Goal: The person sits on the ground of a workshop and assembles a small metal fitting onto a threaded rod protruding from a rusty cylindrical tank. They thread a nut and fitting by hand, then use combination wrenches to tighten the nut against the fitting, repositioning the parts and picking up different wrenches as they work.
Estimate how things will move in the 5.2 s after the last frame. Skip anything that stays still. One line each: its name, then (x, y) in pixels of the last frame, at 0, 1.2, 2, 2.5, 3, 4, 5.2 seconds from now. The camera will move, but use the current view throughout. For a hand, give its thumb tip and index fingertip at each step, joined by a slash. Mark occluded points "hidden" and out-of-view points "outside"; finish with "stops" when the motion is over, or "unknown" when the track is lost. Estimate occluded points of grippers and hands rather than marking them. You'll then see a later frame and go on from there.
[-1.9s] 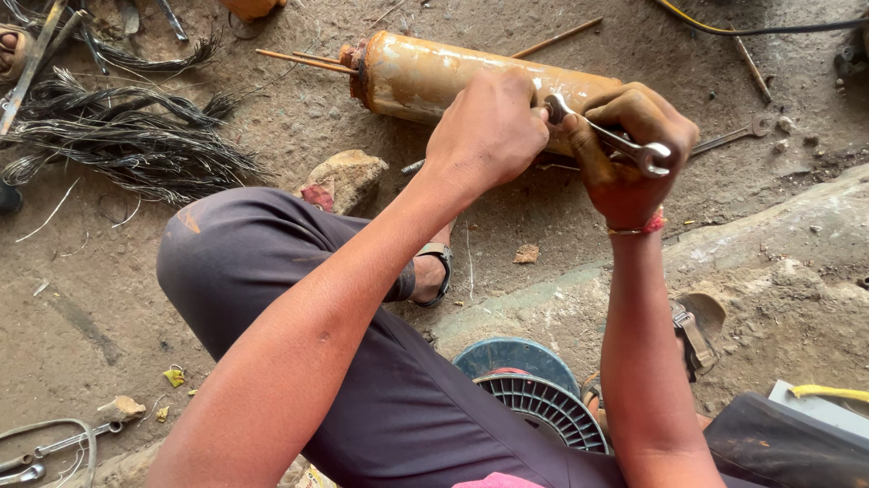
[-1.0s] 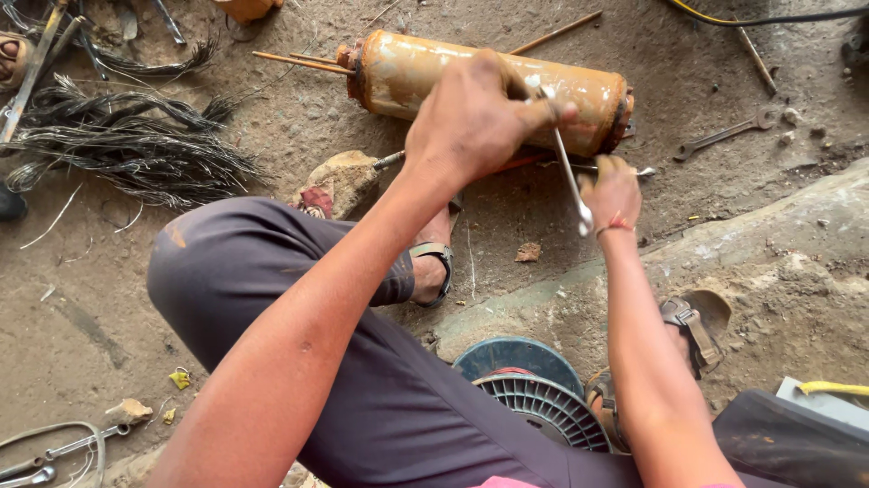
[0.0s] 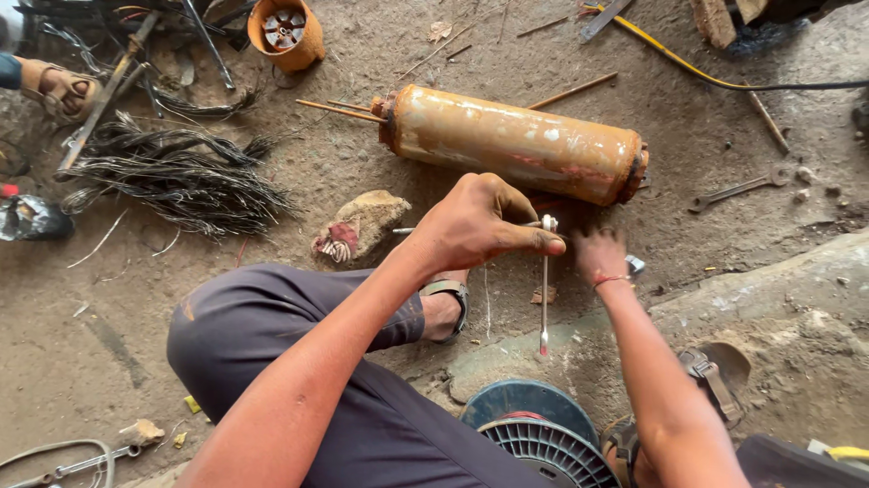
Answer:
silver and red combination wrench: (546, 287) (537, 220) (551, 228) (549, 209) (574, 219) (668, 210) (764, 172)
silver and red combination wrench: (611, 260) (586, 159) (595, 163) (588, 157) (601, 191) (691, 184) (793, 161)
rusty threaded rod with nuts: (472, 226) (473, 149) (482, 153) (475, 146) (491, 171) (562, 146) (646, 84)
left hand: (554, 251)/(533, 233) (542, 164)/(552, 149) (550, 157)/(565, 151) (549, 147)/(554, 133) (581, 167)/(587, 153) (705, 148)/(680, 130) (766, 265)/(684, 108)
right hand: (579, 240)/(573, 225) (588, 165)/(579, 161) (589, 166)/(580, 158) (554, 232)/(551, 127) (552, 242)/(538, 173) (631, 211)/(664, 142) (728, 182)/(749, 128)

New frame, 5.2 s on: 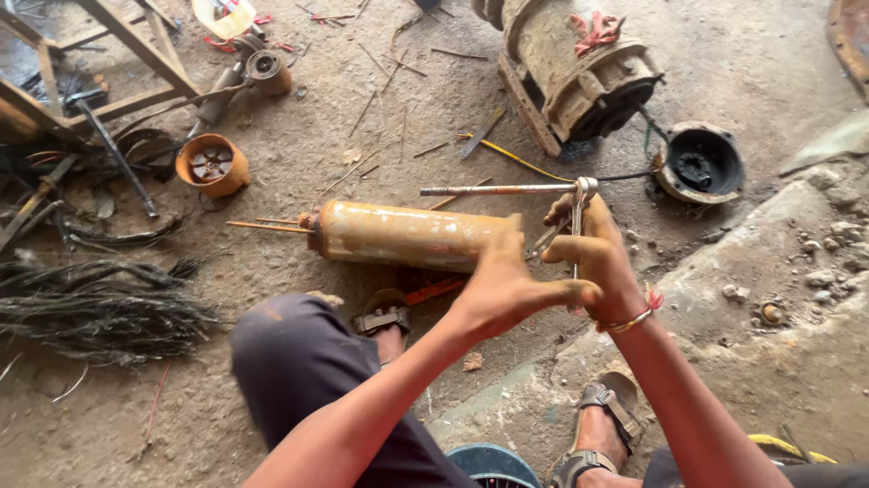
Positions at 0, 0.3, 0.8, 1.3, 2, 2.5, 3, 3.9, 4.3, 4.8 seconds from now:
silver and red combination wrench: (577, 241) (554, 263) (538, 288) (519, 262) (543, 299) (491, 324) (519, 295) (499, 225) (520, 196) (575, 233)
silver and red combination wrench: (588, 233) (563, 256) (569, 340) (555, 323) (551, 323) (508, 324) (525, 339) (489, 314) (467, 297) (467, 297)
rusty threaded rod with nuts: (505, 190) (483, 214) (465, 273) (461, 233) (589, 262) (589, 262) (589, 262) hidden hidden (591, 224)
left hand: (591, 300)/(523, 207) (574, 296)/(576, 257) (563, 291)/(579, 276) (540, 258)/(581, 252) (591, 293)/(591, 324) (528, 285)/(519, 324) (538, 277)/(530, 290) (512, 202)/(513, 227) (526, 168)/(515, 195) (596, 241)/(616, 194)
right hand: (559, 250)/(562, 216) (534, 257)/(541, 238) (546, 239)/(541, 237) (566, 346)/(536, 358) (575, 346)/(572, 351) (571, 322)/(559, 349) (511, 328)/(521, 329) (503, 224)/(495, 220) (525, 212)/(526, 201) (579, 209)/(585, 191)

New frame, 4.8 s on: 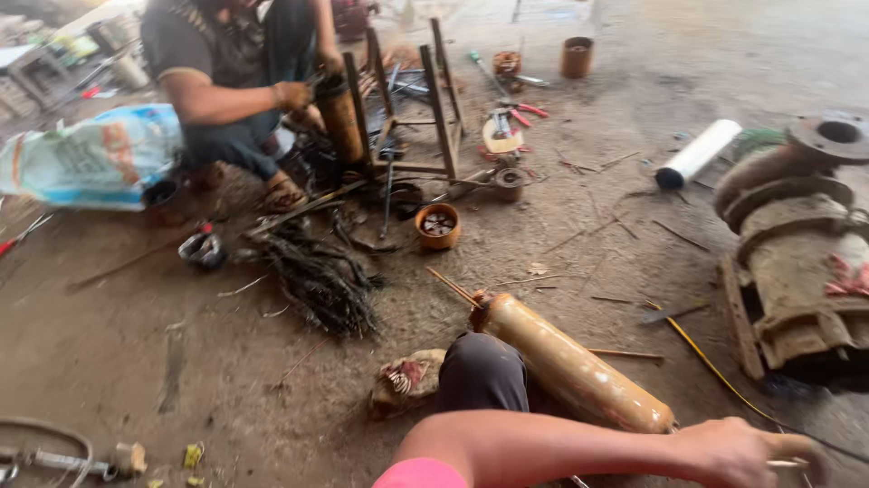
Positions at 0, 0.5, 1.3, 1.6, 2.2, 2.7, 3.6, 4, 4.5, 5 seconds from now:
silver and red combination wrench: (749, 457) outside outside outside outside outside outside outside outside outside
rusty threaded rod with nuts: (774, 464) (689, 439) (687, 448) (678, 446) (665, 438) (681, 432) (677, 430) (689, 430) (699, 428) (693, 419)
left hand: (772, 487)/(821, 453) (720, 460)/(722, 450) (731, 470)/(737, 466) (726, 469)/(730, 467) (722, 469)/(710, 468) outside/(739, 460) (728, 452)/(729, 453) (745, 447)/(749, 450) (785, 483)/(764, 461) (786, 464)/(767, 449)
right hand: (766, 435)/(781, 423) outside outside outside outside outside outside outside outside outside

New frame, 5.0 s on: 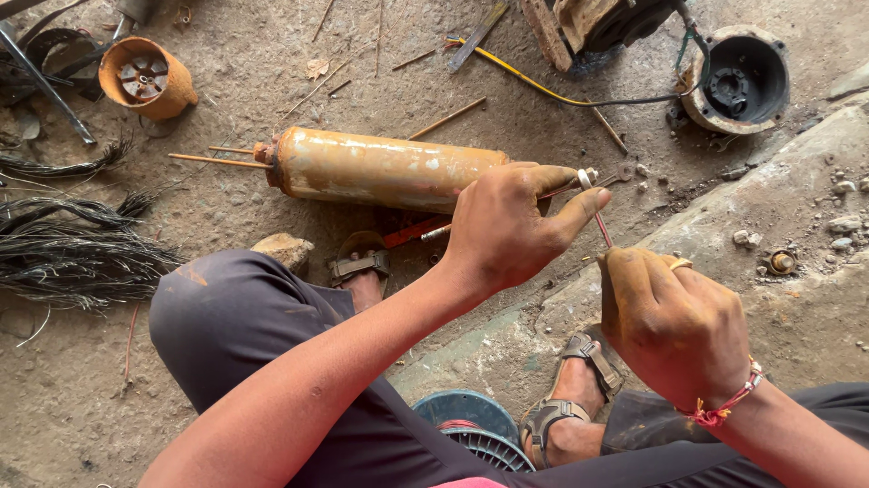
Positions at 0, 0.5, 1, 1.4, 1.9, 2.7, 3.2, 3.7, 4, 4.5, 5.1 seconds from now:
silver and red combination wrench: (607, 241) (602, 222) (552, 182) (529, 207) (480, 210) (532, 213) (525, 217) (493, 178) (499, 187) (512, 209) (514, 196)
silver and red combination wrench: (435, 268) (435, 268) (435, 268) (471, 212) (505, 158) (459, 174) (438, 182) (401, 159) (390, 166) (370, 179) (367, 175)
rusty threaded rod with nuts: (505, 207) (503, 196) (458, 169) (446, 191) (388, 198) (420, 177) (417, 174) (407, 157) (412, 159) (428, 158) (413, 160)
left hand: (605, 198)/(586, 183) (600, 173)/(582, 166) (553, 137)/(532, 142) (528, 164)/(510, 168) (476, 177)/(462, 175) (512, 153)/(511, 142) (514, 154)/(510, 150) (502, 143)/(501, 107) (505, 145)/(504, 120) (497, 137)/(510, 140) (498, 125)/(497, 123)
right hand: (613, 275)/(622, 278) (597, 244)/(614, 226) (612, 192)/(609, 203) (440, 265)/(441, 254) (535, 161)/(529, 173) (558, 165)/(549, 130) (551, 165)/(544, 127) (560, 153)/(549, 122) (557, 156)/(544, 125) (554, 158)/(546, 120) (531, 179)/(521, 130)

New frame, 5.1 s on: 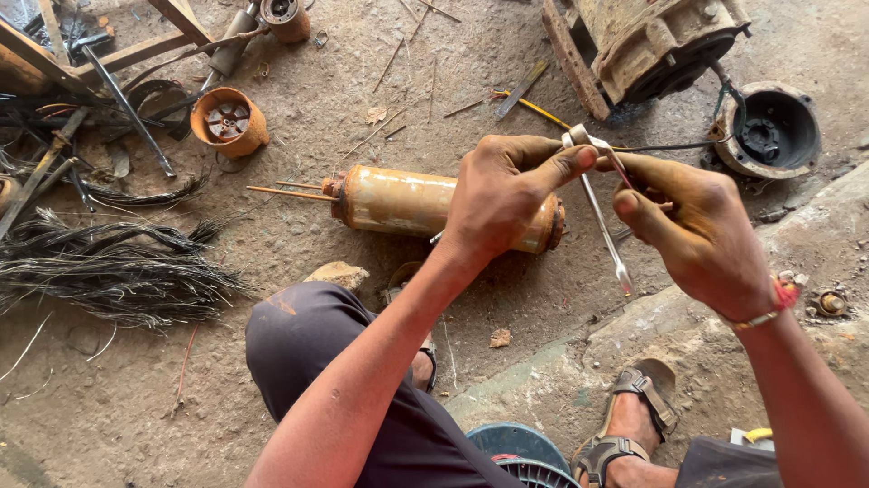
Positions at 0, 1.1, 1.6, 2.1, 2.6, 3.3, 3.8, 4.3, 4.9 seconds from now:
silver and red combination wrench: (599, 220) (604, 252) (600, 253) (591, 222) (581, 256) (566, 246) (553, 239) (555, 264) (558, 259)
silver and red combination wrench: (618, 165) (614, 238) (611, 240) (607, 224) (594, 257) (602, 204) (624, 228) (616, 257) (611, 272)
rusty threaded rod with nuts: (505, 187) (519, 215) (518, 209) (533, 186) (499, 231) (502, 188) (520, 156) (539, 172) (570, 166)
left hand: (590, 157)/(581, 157) (608, 224)/(602, 204) (613, 219)/(588, 189) (650, 255)/(615, 205) (638, 248)/(626, 259) (610, 176)/(629, 199) (614, 147)/(609, 199) (631, 181)/(589, 235) (642, 205)/(600, 253)
right hand: (615, 204)/(600, 163) (600, 265)/(597, 222) (584, 274)/(587, 234) (560, 265)/(576, 218) (559, 287)/(570, 257) (544, 275)/(586, 201) (655, 247)/(645, 282) (646, 304)/(652, 341) (616, 341)/(603, 358)

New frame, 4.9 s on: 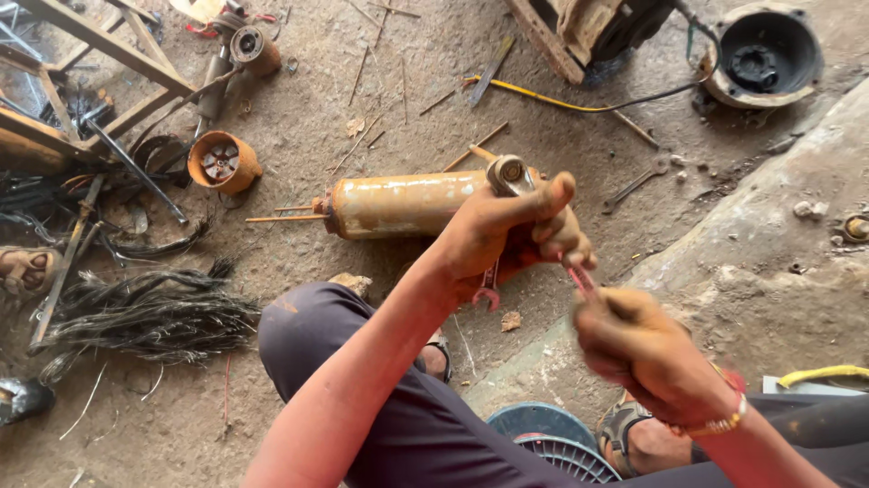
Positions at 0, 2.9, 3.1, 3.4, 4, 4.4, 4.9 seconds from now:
silver and red combination wrench: (494, 247) hidden hidden (600, 289) (594, 317) (605, 306) (612, 293)
silver and red combination wrench: (559, 248) hidden hidden (680, 285) (661, 325) (668, 320) (682, 308)
rusty threaded rod with nuts: (487, 156) hidden hidden (579, 192) (568, 225) (578, 216) (594, 195)

